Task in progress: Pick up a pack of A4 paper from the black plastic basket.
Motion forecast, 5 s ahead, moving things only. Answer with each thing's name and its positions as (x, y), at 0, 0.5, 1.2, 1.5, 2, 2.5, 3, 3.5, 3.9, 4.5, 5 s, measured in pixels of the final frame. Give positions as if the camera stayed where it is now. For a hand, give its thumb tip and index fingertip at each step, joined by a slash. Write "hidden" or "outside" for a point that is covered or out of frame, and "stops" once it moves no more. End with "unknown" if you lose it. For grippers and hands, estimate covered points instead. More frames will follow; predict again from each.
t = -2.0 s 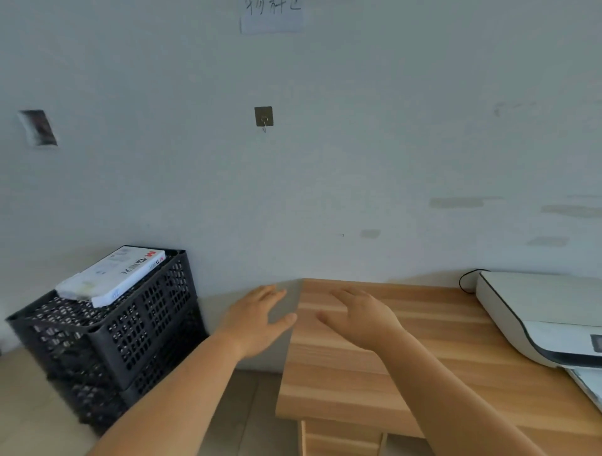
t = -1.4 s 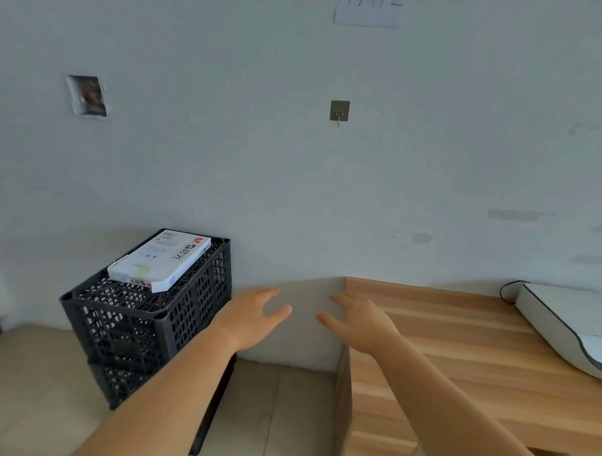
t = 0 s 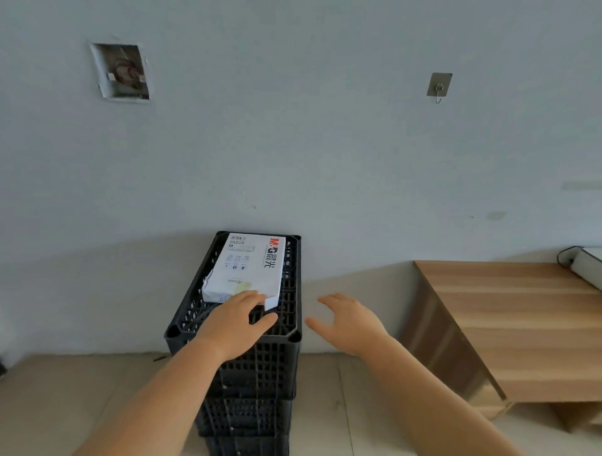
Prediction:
left hand: (274, 313)/(268, 293) (242, 285)/(237, 268) (225, 280)/(226, 268) (228, 276)/(228, 264) (229, 276)/(228, 268) (226, 279)/(225, 270) (230, 280)/(229, 272) (230, 281)/(229, 272) (230, 276)/(229, 269) (239, 291)/(238, 273) (240, 300)/(241, 274)
right hand: (306, 316)/(317, 294) (260, 285)/(272, 272) (237, 283)/(254, 275) (242, 276)/(255, 270) (254, 279)/(254, 283) (253, 281)/(256, 282) (253, 280)/(255, 281) (252, 281)/(255, 277) (242, 289)/(245, 291) (243, 307)/(246, 310) (262, 307)/(272, 286)

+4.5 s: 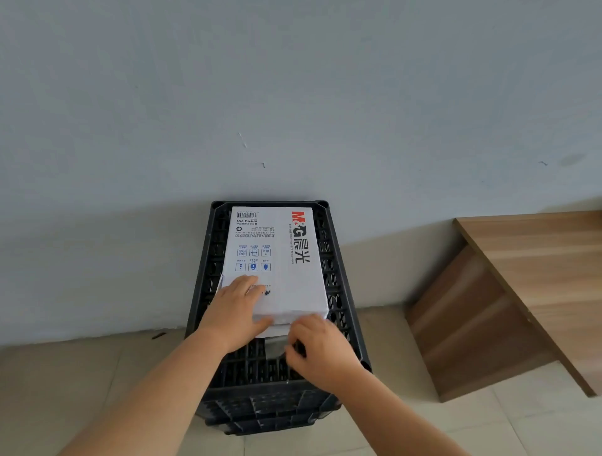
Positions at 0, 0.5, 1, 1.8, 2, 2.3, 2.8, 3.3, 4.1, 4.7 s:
white A4 paper sheets: hidden hidden hidden hidden (270, 313) (270, 313) (276, 311) (275, 311) (269, 320) (285, 348)
left hand: (274, 314)/(265, 280) (275, 323)/(268, 281) (283, 330)/(281, 288) (287, 296)/(279, 289) (275, 291)/(267, 263) (260, 320)/(250, 307) (265, 306)/(259, 299) (266, 305)/(264, 306) (241, 350)/(256, 334) (261, 354)/(260, 358)
right hand: (289, 344)/(292, 344) (309, 331)/(316, 294) (325, 328)/(328, 294) (287, 295)/(291, 276) (287, 288)/(293, 274) (290, 283)/(297, 275) (290, 283)/(296, 275) (289, 284)/(296, 275) (284, 309)/(292, 285) (323, 329)/(328, 320)

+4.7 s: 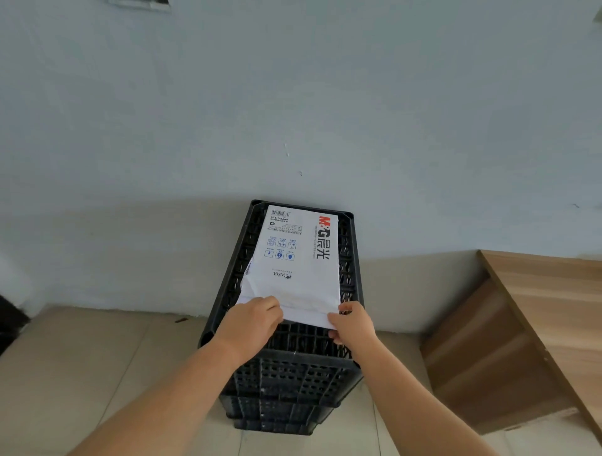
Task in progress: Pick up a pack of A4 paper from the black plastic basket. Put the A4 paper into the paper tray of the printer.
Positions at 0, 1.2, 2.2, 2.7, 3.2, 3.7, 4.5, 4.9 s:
white A4 paper sheets: (297, 313) (285, 351) outside outside outside outside outside outside
left hand: (276, 323)/(275, 326) (248, 346)/(252, 323) (284, 428)/(284, 353) (532, 453)/(533, 375) outside outside outside outside
right hand: (332, 315)/(338, 309) (330, 358)/(326, 343) (434, 439)/(435, 382) outside outside outside outside outside

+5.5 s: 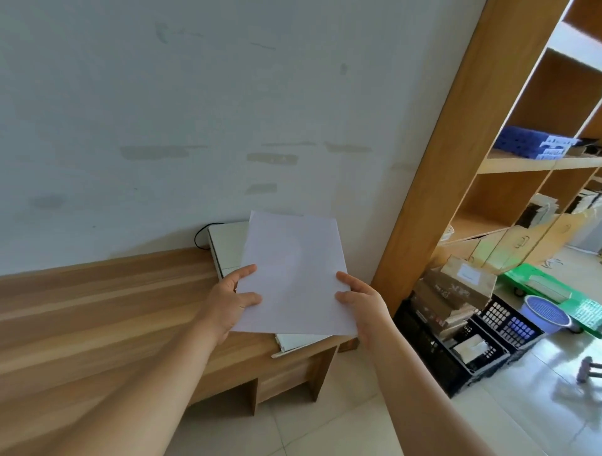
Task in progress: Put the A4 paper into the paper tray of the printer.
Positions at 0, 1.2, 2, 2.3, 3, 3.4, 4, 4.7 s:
white A4 paper sheets: (293, 274) (319, 277) (323, 318) (325, 324) (319, 317) (312, 315) (310, 315) (304, 307)
left hand: (262, 296)/(259, 267) (306, 294)/(293, 280) (315, 339)/(300, 326) (322, 342)/(306, 332) (310, 339)/(296, 331) (295, 331)/(284, 322) (291, 333)/(283, 324) (280, 317)/(273, 309)
right hand: (335, 295)/(333, 277) (347, 276)/(340, 270) (348, 316)/(342, 312) (352, 325)/(346, 321) (345, 320)/(340, 316) (341, 313)/(331, 308) (340, 312)/(330, 306) (326, 296)/(320, 292)

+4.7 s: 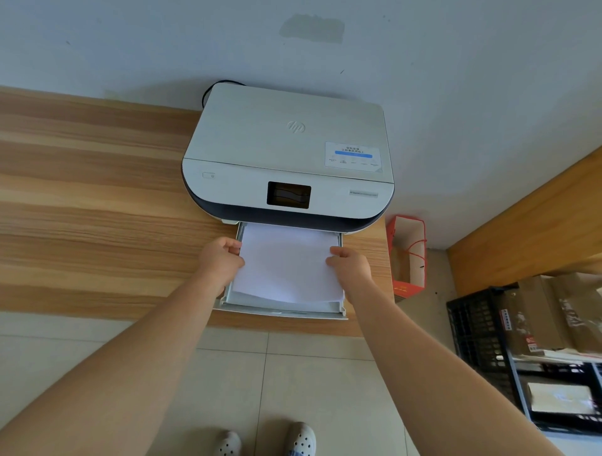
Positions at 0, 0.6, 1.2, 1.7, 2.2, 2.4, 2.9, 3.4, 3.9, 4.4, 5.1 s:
left hand: (240, 264)/(240, 246) (235, 268)/(241, 250) (244, 258)/(248, 240) (261, 298)/(277, 266) (262, 299)/(279, 264) (262, 303)/(279, 268) (260, 306)/(277, 275) (261, 307)/(281, 272) (260, 310)/(278, 279) stops
right hand: (333, 261)/(331, 248) (346, 274)/(337, 259) (327, 268)/(329, 252) (300, 306)/(295, 265) (302, 304)/(299, 265) (302, 309)/(299, 267) (303, 313)/(298, 271) (301, 313)/(297, 271) stops

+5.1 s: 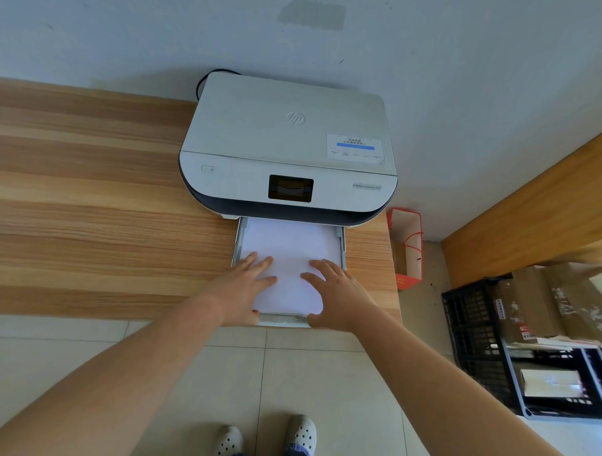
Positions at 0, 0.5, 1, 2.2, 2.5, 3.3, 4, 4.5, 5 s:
white A4 paper sheets: (290, 266) (290, 267) (288, 266) (289, 265) (290, 265) (289, 265) (288, 265) (288, 251) (290, 237)
printer paper tray: (290, 272) (290, 272) (288, 271) (289, 270) (289, 270) (289, 270) (288, 269) (288, 255) (290, 242)
left hand: (262, 308)/(279, 271) (260, 308)/(276, 270) (232, 258)/(226, 267) (239, 250)/(235, 259) (240, 250)/(238, 258) (270, 323)/(261, 296) (258, 321)/(257, 289) (265, 290)/(261, 240) (264, 264)/(263, 208)
right hand: (305, 313)/(302, 269) (304, 313)/(299, 269) (352, 257)/(351, 271) (345, 260)/(342, 267) (344, 259)/(342, 265) (305, 325)/(310, 289) (306, 315)/(309, 271) (305, 287)/(314, 237) (308, 262)/(317, 211)

